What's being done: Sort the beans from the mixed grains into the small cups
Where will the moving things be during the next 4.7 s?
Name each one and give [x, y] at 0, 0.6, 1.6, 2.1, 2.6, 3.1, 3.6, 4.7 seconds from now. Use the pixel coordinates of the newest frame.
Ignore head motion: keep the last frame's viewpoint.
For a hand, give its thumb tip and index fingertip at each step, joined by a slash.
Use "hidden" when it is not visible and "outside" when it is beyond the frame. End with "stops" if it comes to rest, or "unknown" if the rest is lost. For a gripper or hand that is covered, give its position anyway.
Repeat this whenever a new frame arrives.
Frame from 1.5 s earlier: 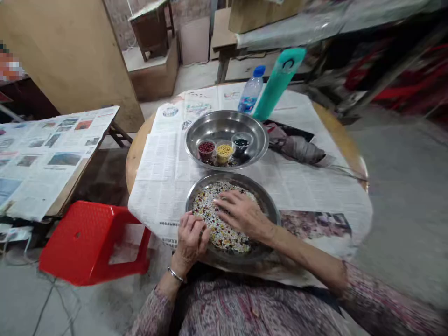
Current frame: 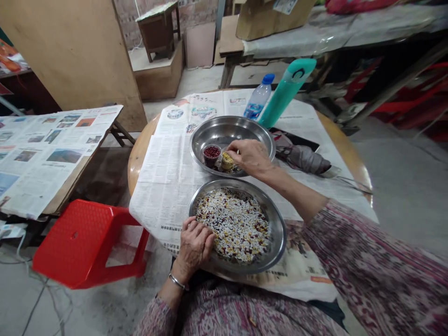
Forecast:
left hand: [212, 233]/[214, 238] [214, 234]/[216, 239] [211, 233]/[216, 235] [212, 233]/[216, 235] [211, 233]/[212, 224] [214, 234]/[218, 236] stops
right hand: [230, 152]/[226, 154] [232, 201]/[227, 202] [223, 236]/[218, 237] [245, 208]/[239, 207] [210, 233]/[201, 227] [243, 221]/[238, 222] [234, 216]/[227, 216] [246, 148]/[243, 150]

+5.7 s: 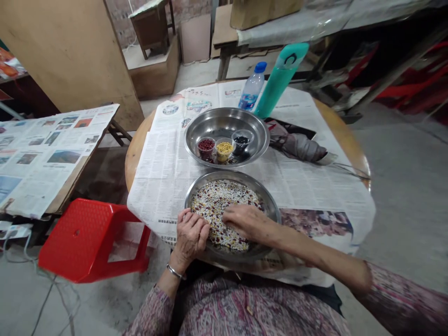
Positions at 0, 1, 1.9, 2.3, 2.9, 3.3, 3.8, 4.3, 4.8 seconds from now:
left hand: [206, 224]/[209, 229] [201, 223]/[203, 220] [203, 224]/[206, 222] [201, 224]/[204, 219] [201, 224]/[205, 220] [218, 231]/[214, 211] [254, 240]/[263, 239] [235, 202]/[228, 183] [244, 219]/[247, 221]
right hand: [226, 221]/[226, 226] [219, 205]/[216, 204] [236, 204]/[232, 199] [206, 231]/[202, 230] [214, 227]/[208, 226] [254, 224]/[250, 221] [268, 226]/[260, 210] stops

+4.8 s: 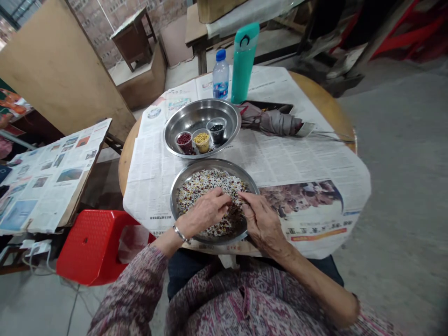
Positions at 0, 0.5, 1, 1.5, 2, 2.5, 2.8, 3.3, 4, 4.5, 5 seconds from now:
left hand: [227, 205]/[230, 207] [222, 210]/[229, 209] [214, 197]/[216, 191] [232, 206]/[237, 200] [218, 229]/[213, 208] [219, 183]/[226, 184] [233, 192]/[229, 174] [205, 197]/[207, 198] [226, 192]/[231, 191] [232, 230]/[236, 225] [205, 200]/[208, 197]

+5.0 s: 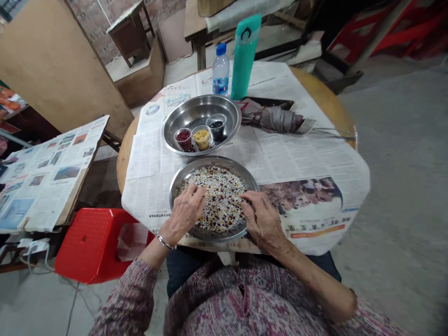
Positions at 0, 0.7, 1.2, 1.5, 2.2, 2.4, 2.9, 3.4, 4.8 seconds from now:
left hand: [204, 198]/[207, 195] [210, 188]/[215, 178] [204, 222]/[207, 219] [191, 219]/[193, 220] [192, 219]/[193, 221] [192, 219]/[192, 222] [195, 222]/[194, 225] [195, 221]/[196, 220] [196, 223]/[189, 214]
right hand: [243, 204]/[238, 198] [243, 205]/[236, 197] [242, 206]/[236, 199] [231, 199]/[225, 195] [183, 203]/[180, 198] [192, 214]/[193, 216] [212, 227]/[216, 232] [210, 178]/[206, 176] [196, 209]/[193, 208]

